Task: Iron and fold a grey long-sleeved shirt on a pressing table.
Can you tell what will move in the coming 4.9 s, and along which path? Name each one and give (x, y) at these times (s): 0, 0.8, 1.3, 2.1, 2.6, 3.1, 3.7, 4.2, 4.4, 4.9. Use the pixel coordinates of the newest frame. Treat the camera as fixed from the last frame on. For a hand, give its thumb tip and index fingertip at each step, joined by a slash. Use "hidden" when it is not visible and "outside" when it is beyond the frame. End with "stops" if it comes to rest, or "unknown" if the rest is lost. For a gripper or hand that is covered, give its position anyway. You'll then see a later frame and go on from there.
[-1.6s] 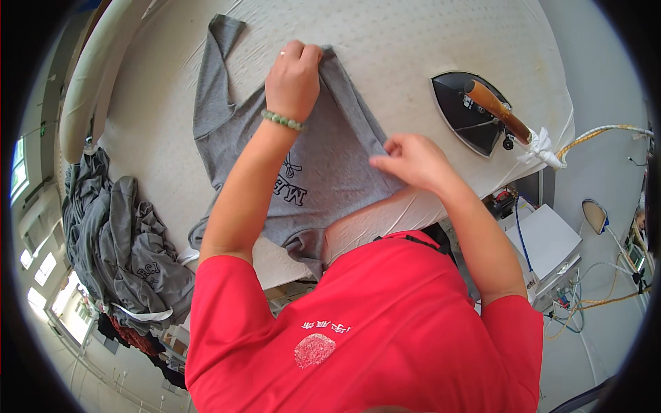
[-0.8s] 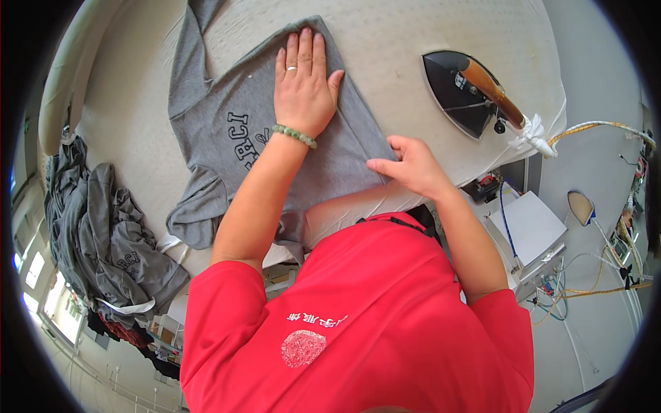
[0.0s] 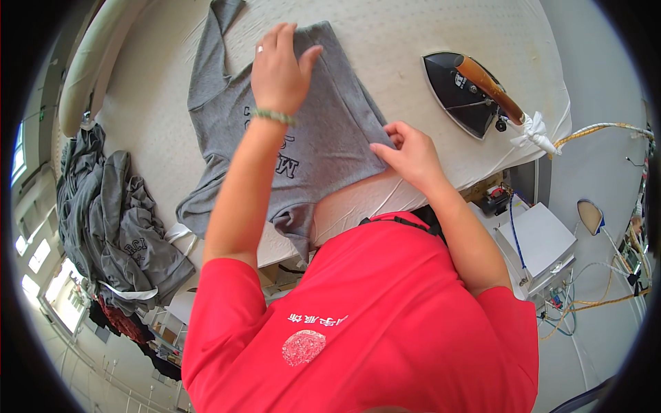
grey MERCI hooded shirt: (293, 136) (277, 154) (266, 165) (284, 134) (276, 122) (280, 134) stops
left hand: (319, 48)/(302, 31) (172, 136)/(175, 123) (154, 152)/(151, 147) (306, 22)/(309, 16) (336, 88)/(328, 59) (361, 96)/(341, 60) (391, 133)/(371, 103) (366, 193)/(352, 178) (293, 226)/(277, 231) (205, 213)/(212, 213)
right hand: (377, 149)/(388, 139) (379, 190)/(379, 183) (376, 192)/(379, 184) (386, 164)/(400, 172) (353, 96)/(368, 93) (372, 111)/(378, 108) (341, 122)/(337, 91) (335, 126)/(338, 80) (341, 134)/(345, 86) (344, 135)/(347, 86)

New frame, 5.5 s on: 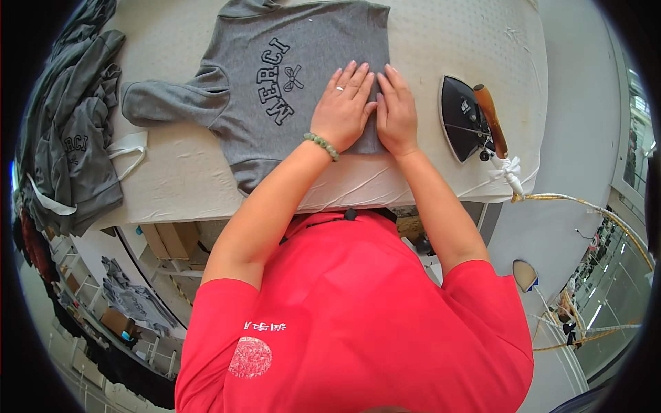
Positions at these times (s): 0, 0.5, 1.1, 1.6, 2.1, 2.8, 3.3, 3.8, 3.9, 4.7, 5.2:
grey MERCI hooded shirt: (293, 78) (294, 80) (293, 80) (308, 117) (308, 86) (294, 79) (302, 76) (301, 74) (302, 74) (298, 78) (302, 73)
left hand: (370, 106)/(372, 78) (377, 114)/(373, 81) (376, 118)/(375, 89) (335, 59)/(334, 38) (327, 26)/(329, 9) (237, 211)/(228, 206) (244, 151)/(243, 157) (242, 149)/(247, 154) (242, 148)/(245, 155) (237, 160)/(223, 145) (237, 156)/(232, 163)
right hand: (367, 98)/(380, 73) (378, 85)/(386, 81) (349, 90)/(361, 55) (342, 36)/(365, 2) (349, 38)/(365, 5) (286, 47)/(281, 25) (219, 109)/(216, 109) (226, 103)/(219, 106) (225, 105)/(219, 107) (291, 149)/(275, 142) (301, 151)/(305, 147)

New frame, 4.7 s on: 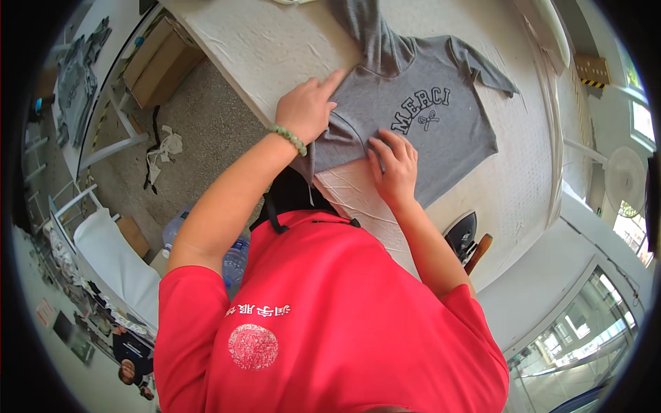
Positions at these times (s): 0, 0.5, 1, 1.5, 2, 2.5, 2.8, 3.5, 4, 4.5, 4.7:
left hand: (332, 103)/(340, 83) (333, 100)/(321, 98) (332, 99)/(319, 95) (291, 153)/(284, 152) (336, 103)/(328, 105) (339, 104)/(332, 107) (335, 104)/(329, 101) (323, 137)/(313, 124) (329, 103)/(318, 101) (325, 104)/(316, 102) (332, 105)/(333, 102)
right hand: (375, 147)/(376, 131) (370, 153)/(371, 153) (361, 137)/(365, 126) (340, 112)/(345, 84) (348, 120)/(352, 119) (347, 117)/(351, 113) (348, 122)/(352, 118) (336, 111)/(351, 73) (338, 109)/(351, 72) (368, 163)/(364, 142) (368, 163)/(366, 148)

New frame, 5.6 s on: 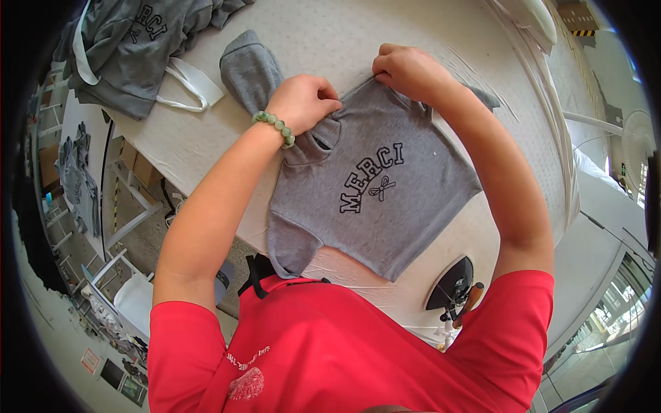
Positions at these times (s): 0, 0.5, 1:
left hand: (334, 102)/(331, 103) (334, 99)/(342, 90) (337, 92)/(365, 78)
right hand: (382, 75)/(379, 73) (379, 68)/(382, 65) (493, 91)/(494, 84)

